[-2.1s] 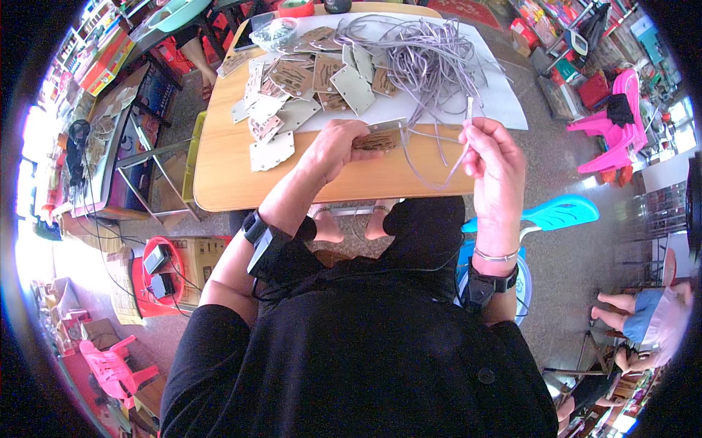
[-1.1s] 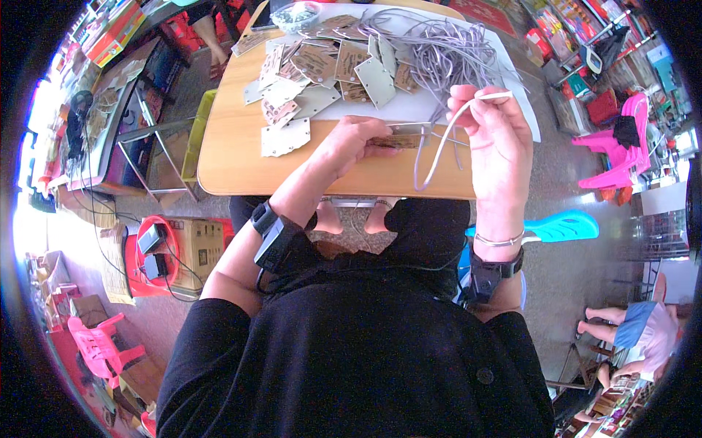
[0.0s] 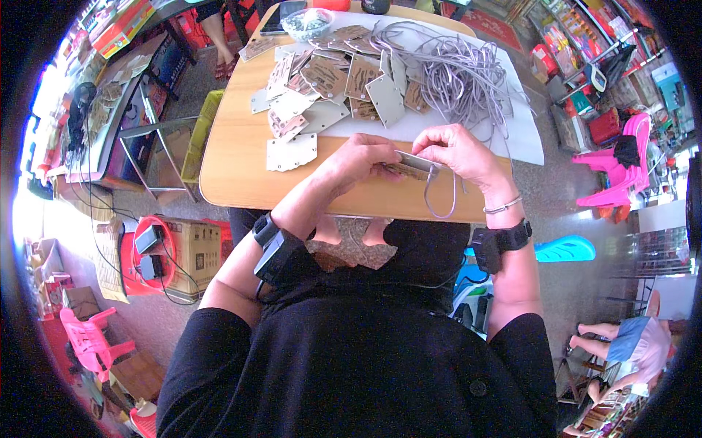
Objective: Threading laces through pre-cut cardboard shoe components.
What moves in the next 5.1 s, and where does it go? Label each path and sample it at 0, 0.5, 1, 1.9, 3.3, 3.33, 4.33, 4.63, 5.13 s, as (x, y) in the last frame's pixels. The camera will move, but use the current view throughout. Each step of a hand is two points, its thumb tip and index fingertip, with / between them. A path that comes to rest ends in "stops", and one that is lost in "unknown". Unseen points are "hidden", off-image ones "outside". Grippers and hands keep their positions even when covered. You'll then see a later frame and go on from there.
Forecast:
lavender lace: (441, 216) (425, 220) (426, 220) (424, 230) (422, 222) stops
left hand: (396, 155)/(401, 163) (394, 161)/(401, 163) (395, 171)/(401, 169) (397, 164)/(400, 169) (397, 160)/(400, 162) stops
right hand: (420, 157)/(415, 156) (413, 163)/(410, 164) (411, 165)/(409, 167) (410, 166)/(409, 171) (411, 158)/(409, 163) (411, 159)/(409, 162) (411, 158)/(409, 162) (415, 156)/(410, 155) (410, 155)/(410, 162)

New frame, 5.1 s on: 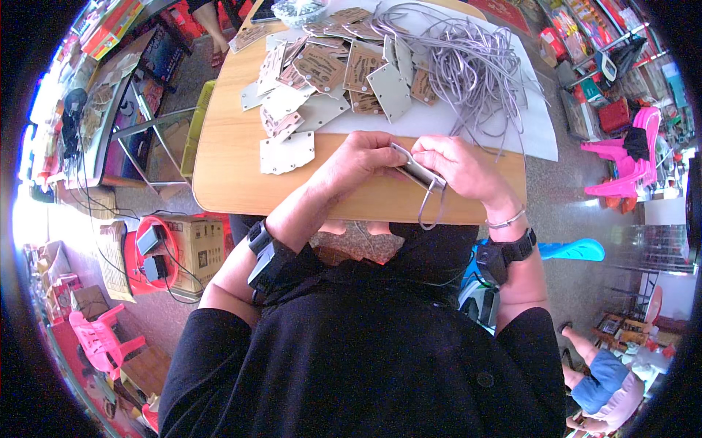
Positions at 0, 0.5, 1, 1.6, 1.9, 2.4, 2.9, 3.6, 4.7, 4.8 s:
brown and white perforated cardboard pieces: (418, 170) (419, 167) (409, 158) (412, 153) (414, 163) (414, 180) (425, 170) (438, 158) (416, 160) (417, 162)
lavender lace: (428, 227) (430, 225) (429, 211) (445, 155) (427, 155) (406, 200) (437, 184) (523, 136) (496, 182) (493, 182)
left hand: (403, 154)/(408, 155) (404, 155)/(409, 156) (402, 150)/(408, 151) (396, 139)/(404, 141) (400, 143)/(404, 143) (403, 159)/(407, 160) (422, 144)/(429, 151) (422, 141)/(428, 150) (399, 127)/(402, 126) (401, 129)/(404, 128)
right hand: (418, 154)/(418, 160) (424, 151)/(419, 153) (417, 161)/(413, 149) (489, 158)/(480, 154) (440, 185)/(429, 185) (438, 201)/(447, 177) (436, 192)/(442, 177) (563, 164)/(561, 137) (539, 167)/(527, 154) (535, 160)/(521, 150)

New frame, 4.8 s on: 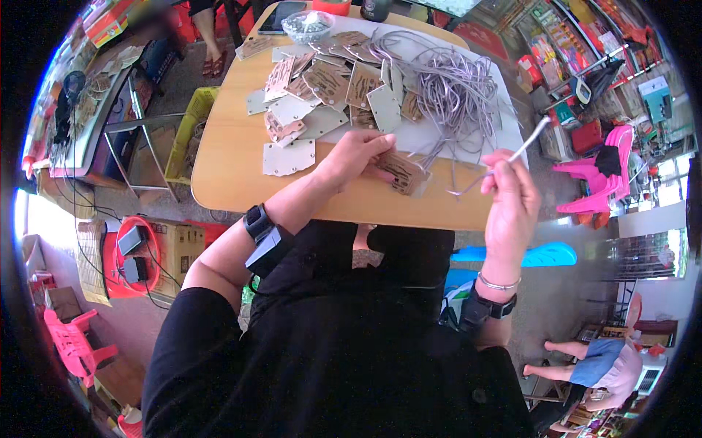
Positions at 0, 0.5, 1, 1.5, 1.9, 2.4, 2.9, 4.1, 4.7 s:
brown and white perforated cardboard pieces: (404, 173) (406, 169) (410, 187) (421, 199) (404, 176) (399, 172) (402, 168) (408, 174) (419, 196)
lavender lace: (474, 184) (438, 173) (507, 185) (493, 169) (418, 166) (410, 166) (414, 181) (418, 159) (429, 182)
left hand: (391, 143)/(393, 142) (392, 168)/(398, 150) (395, 180)/(396, 164) (405, 196)/(414, 187) (399, 173)/(393, 164) (397, 168)/(395, 159) (398, 166)/(397, 157) (404, 173)/(411, 161) (404, 187)/(409, 181)
right hand: (509, 165)/(497, 158) (446, 178)/(441, 172) (596, 201)/(594, 175) (573, 150)/(566, 122) (416, 175)/(418, 176) (411, 170)/(412, 179) (412, 168)/(408, 177) (415, 167)/(421, 161) (455, 149)/(451, 150)

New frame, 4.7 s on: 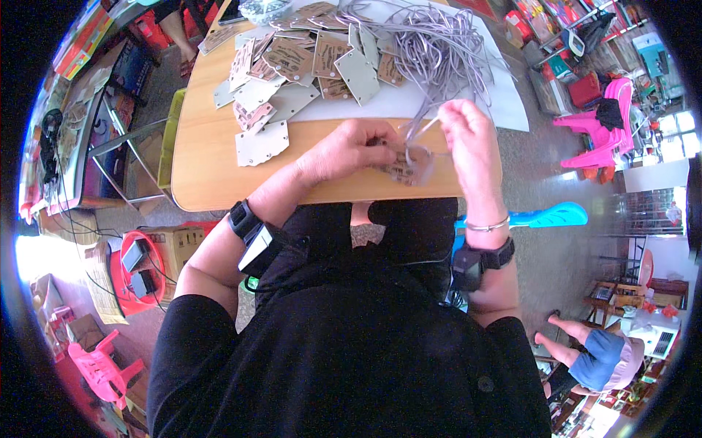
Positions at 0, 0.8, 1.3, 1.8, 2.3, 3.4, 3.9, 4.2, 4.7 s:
brown and white perforated cardboard pieces: (409, 165) (406, 175) (409, 181) (408, 188) (355, 154) (375, 156) (378, 148) (404, 154) (402, 153)
lavender lace: (418, 148) (415, 159) (411, 158) (413, 169) hidden (378, 137) (379, 137) (397, 140) (396, 137)
left hand: (391, 158)/(397, 150) (396, 162)/(397, 153) (394, 167)/(397, 164) (390, 175)/(389, 170) (366, 129)/(368, 131) (370, 121)/(371, 129) (373, 116)/(375, 122) (393, 146)/(402, 136) (392, 136)/(396, 136)
right hand: (442, 109)/(438, 111) (432, 154)/(433, 158) (423, 140)/(413, 144) (426, 132)/(420, 135) (412, 124)/(422, 122) (385, 163)/(384, 155) (384, 167)/(395, 170) (409, 165)/(419, 166) (408, 164)/(424, 161)

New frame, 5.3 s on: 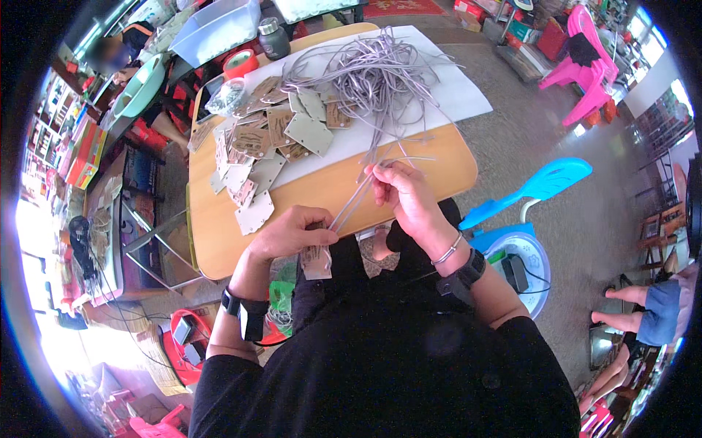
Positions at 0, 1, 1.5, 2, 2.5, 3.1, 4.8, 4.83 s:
brown and white perforated cardboard pieces: (316, 261) (354, 210) (353, 192) (351, 190) (349, 178) (348, 207) (337, 150) (337, 150)
lavender lace: (351, 204) (359, 177) (362, 175) (368, 168) (361, 147) (348, 172) (352, 155) (349, 161)
left hand: (336, 240)/(330, 239) (355, 202)/(355, 185) (349, 176)/(359, 161) (361, 178)/(365, 165) (321, 160)/(341, 160) (322, 195)/(347, 198) (324, 166)/(332, 154) (324, 166)/(332, 154)
right hand: (380, 166)/(370, 173) (371, 168)/(366, 174) (381, 149)/(370, 153) (367, 147)/(364, 154) (367, 179)/(361, 167) (368, 199)/(361, 188) (419, 142)/(405, 143) (412, 163)/(398, 165)

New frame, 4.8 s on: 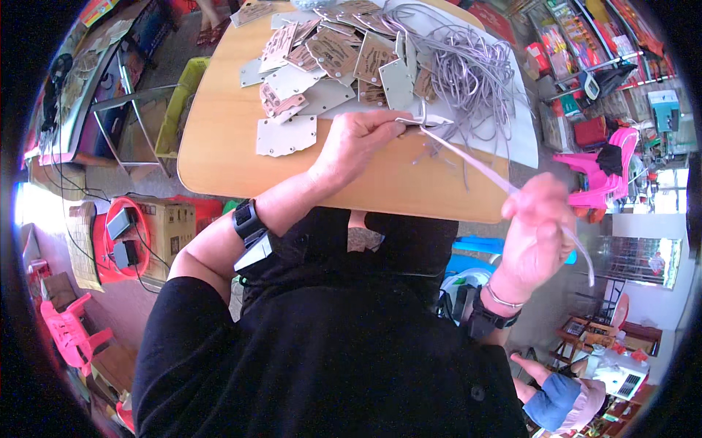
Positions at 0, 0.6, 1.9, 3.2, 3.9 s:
brown and white perforated cardboard pieces: (419, 123) (423, 122) (423, 127) (432, 185) (433, 191)
lavender lace: (477, 164) (439, 213) (410, 173) (427, 192) (429, 194)
left hand: (397, 129)/(409, 122) (398, 115)/(413, 118) (401, 123)/(405, 124) (411, 169)/(415, 169) (413, 173)/(418, 174)
right hand: (541, 215)/(527, 206) (459, 332)/(448, 329) (472, 156)/(468, 144) (459, 165)/(452, 158) (439, 177)/(431, 172)

